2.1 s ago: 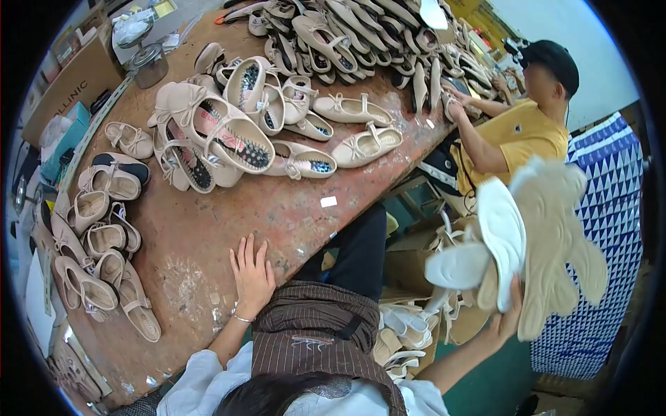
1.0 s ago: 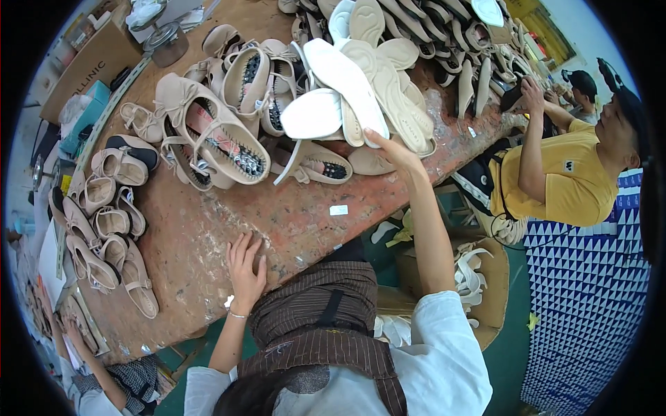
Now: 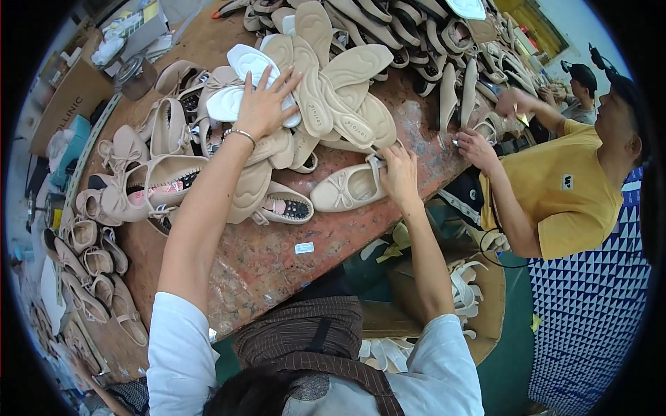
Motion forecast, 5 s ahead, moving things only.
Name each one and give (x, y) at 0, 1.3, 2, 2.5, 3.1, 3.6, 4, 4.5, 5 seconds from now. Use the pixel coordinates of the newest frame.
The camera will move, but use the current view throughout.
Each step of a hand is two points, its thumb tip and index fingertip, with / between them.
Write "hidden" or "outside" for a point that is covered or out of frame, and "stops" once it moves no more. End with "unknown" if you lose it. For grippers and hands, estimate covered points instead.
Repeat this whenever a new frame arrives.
beige strap shoe with bow: (352, 188) (71, 251) (62, 260) stops
beige strap shoe with bow: (156, 187) (156, 187) (156, 187) (164, 175) (225, 302) (224, 305) (220, 304) (227, 302) (230, 290)
beige insole with white underside: hidden (191, 169) (236, 175) (326, 288) (312, 294) (236, 305) (217, 305) (223, 303) (220, 294)
left hand: (295, 106)/(301, 74) (81, 252)/(63, 254) (136, 245)/(127, 227) (194, 180)/(232, 186) (191, 305)/(194, 294) (205, 311)/(193, 301) (212, 312)/(194, 298) (206, 302)/(200, 298) (201, 306)/(202, 310)
right hand: (386, 166)/(380, 150) (154, 248)/(141, 238) (262, 182)/(265, 174) (356, 246)/(341, 232) (329, 251)/(309, 255) (252, 318)/(238, 312) (227, 311)/(216, 307) (230, 316)/(217, 309) (245, 304)/(231, 293)

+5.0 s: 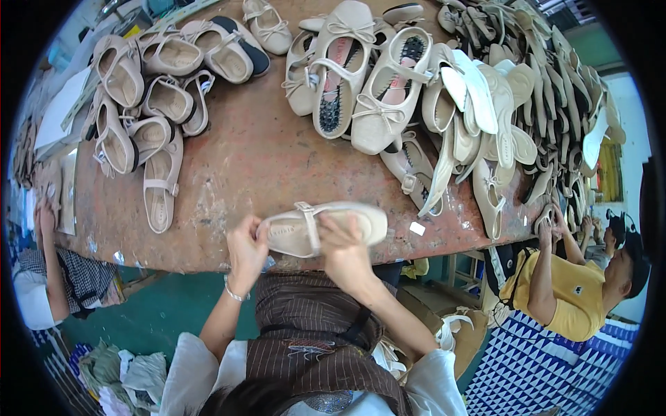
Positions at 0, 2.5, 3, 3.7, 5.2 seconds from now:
beige strap shoe with bow: (321, 228) (113, 110) stops
beige strap shoe with bow: (390, 92) (390, 92) (331, 218) (321, 227) (321, 214)
beige insole with white underside: (477, 94) (482, 76) (486, 280) (374, 242) (329, 214)
left hand: (268, 225)/(265, 230) (165, 99)/(162, 79) (376, 261)/(376, 235) (276, 232)/(258, 209) (271, 228)/(269, 232)
right hand: (329, 249)/(321, 231) (476, 104)/(483, 89) (512, 263)/(502, 235) (349, 248)/(341, 234) (337, 226)/(331, 216)

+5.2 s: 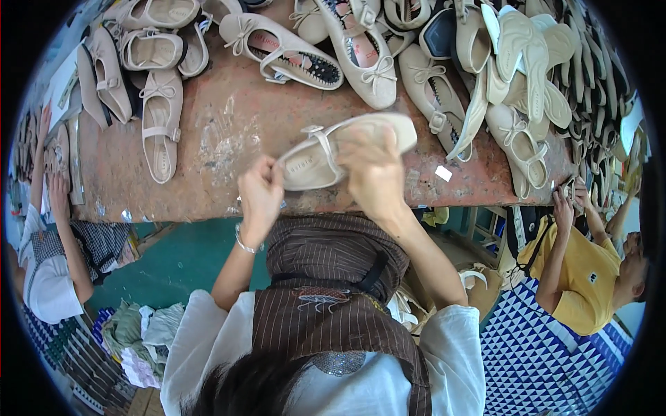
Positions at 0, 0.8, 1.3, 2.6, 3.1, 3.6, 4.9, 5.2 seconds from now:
beige strap shoe with bow: (338, 152) (367, 159) (373, 154) outside stops
beige strap shoe with bow: (360, 50) (360, 50) (360, 50) (360, 50) (363, 128) (332, 166) (326, 169) (325, 168)
beige insole with white underside: (347, 151) (372, 164) (378, 161) hidden hidden hidden hidden hidden
beige insole with white underside: hidden hidden hidden (509, 41) (554, 64) (477, 213) (338, 174) (336, 172)
left hand: (282, 167)/(281, 172) (348, 229)/(351, 204) (355, 231)/(357, 201) (338, 71)/(337, 38) (377, 205)/(363, 180) (317, 172)/(306, 168) (290, 171)/(269, 144) (289, 163)/(274, 143)
right hand: (355, 165)/(348, 154) (363, 169)/(369, 148) (362, 184)/(372, 157) (485, 42)/(503, 46) (559, 66)/(560, 57) (497, 201)/(479, 193) (326, 181)/(321, 170) (319, 177)/(314, 165)

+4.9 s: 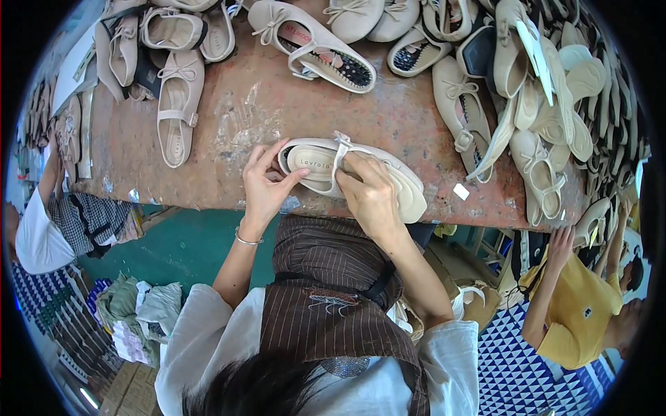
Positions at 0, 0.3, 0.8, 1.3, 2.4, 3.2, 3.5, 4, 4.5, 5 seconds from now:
beige strap shoe with bow: (343, 173) (343, 171) (349, 172) (375, 156) (386, 146) (373, 132) (364, 126) (149, 46) stops
beige strap shoe with bow: (312, 47) (312, 47) (312, 47) (312, 47) (312, 47) (312, 47) (312, 47) (312, 47) (330, 100) (343, 146)
beige insole with white underside: (356, 179) (354, 176) (359, 177) (384, 157) (389, 154) hidden hidden hidden hidden hidden
beige insole with white underside: hidden hidden hidden hidden hidden hidden (571, 82) (539, 73) (573, 98) (544, 120)
beige insole with white underside: hidden hidden hidden hidden hidden (551, 50) (551, 50) (551, 50) (537, 48) (492, 55)
left hand: (307, 169)/(288, 139) (307, 161)/(292, 139) (291, 149)/(292, 143) (324, 192)/(315, 197) (364, 228)/(371, 199) (366, 219)/(372, 189) (351, 188)/(351, 175) (266, 56)/(248, 41) (356, 99)/(340, 99) (496, 83)/(491, 57)
right hand: (342, 185)/(339, 173) (336, 180)/(332, 167) (333, 194)/(311, 164) (403, 145)/(424, 117) (369, 179)/(384, 148) (374, 135)/(377, 134) (452, 133)/(444, 114) (542, 85)/(548, 92) (572, 109)/(592, 97) (535, 149)/(543, 124)

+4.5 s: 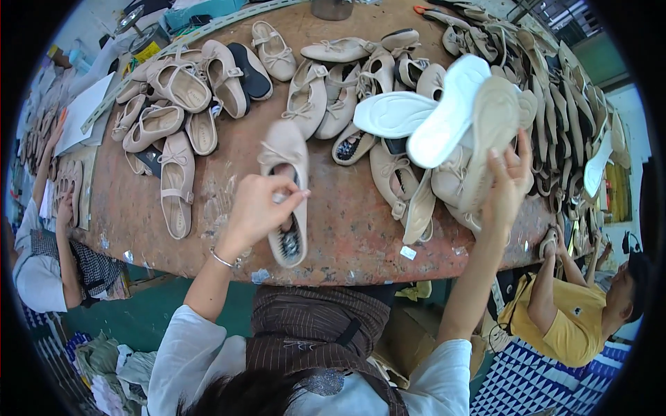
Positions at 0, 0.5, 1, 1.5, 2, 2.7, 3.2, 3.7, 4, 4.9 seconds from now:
beige strap shoe with bow: (285, 192) (296, 226) (296, 226) (296, 226) (309, 257) (297, 256) (295, 253) (296, 253) (299, 255) (319, 221)
beige insole with white underside: (489, 140) (450, 174) (490, 223) (454, 280) (384, 257) (303, 258) (294, 255) (292, 254) (299, 255) (312, 252)
beige insole with white underside: (450, 110) (409, 132) (416, 103) (396, 118) stops
left hand: (305, 190)/(294, 190) (409, 156)/(407, 134) (408, 167)/(441, 145) (278, 212)/(265, 175) (272, 236)/(285, 217) (268, 259)/(248, 229) (268, 249)/(254, 231) (256, 236)/(254, 237) (252, 234)/(250, 235) (319, 291)/(319, 263)
right hand: (489, 151)/(511, 130) (451, 199)/(458, 176) (498, 221)/(502, 189) (458, 284)/(452, 270) (396, 261)/(387, 227) (300, 268)/(294, 258) (292, 260)/(284, 250) (292, 265)/(286, 253) (285, 270)/(266, 252) (310, 268)/(312, 246)

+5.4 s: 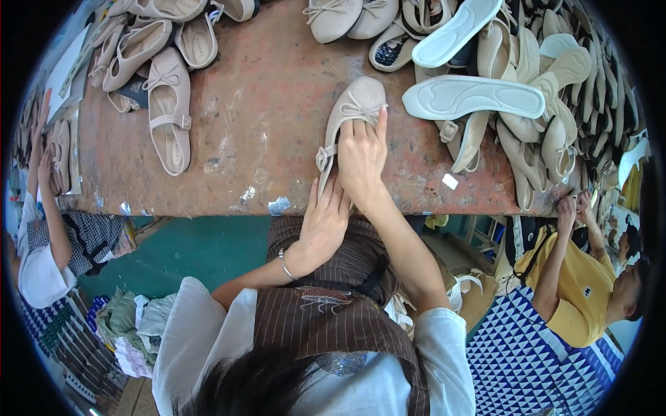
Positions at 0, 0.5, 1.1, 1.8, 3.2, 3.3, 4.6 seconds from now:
beige strap shoe with bow: (349, 133) (347, 132) (158, 9) hidden hidden hidden hidden
beige strap shoe with bow: (334, 18) (334, 18) (334, 18) (331, 139) (320, 155) (320, 155) (361, 146)
beige insole with white underside: (457, 30) (457, 30) (464, 21) (449, 201) (337, 162) (337, 162) (358, 184)
left hand: (344, 214)/(345, 186) (341, 212)/(342, 186) (161, 86)/(156, 91) (376, 178)/(387, 135) (285, 144)/(272, 132) (283, 143)/(272, 132) (350, 226)/(355, 194)
right hand: (344, 143)/(344, 131) (341, 139)/(348, 127) (475, 46)/(464, 23) (452, 196)/(442, 171) (319, 167)/(312, 155) (320, 167)/(312, 154) (349, 198)/(353, 176)

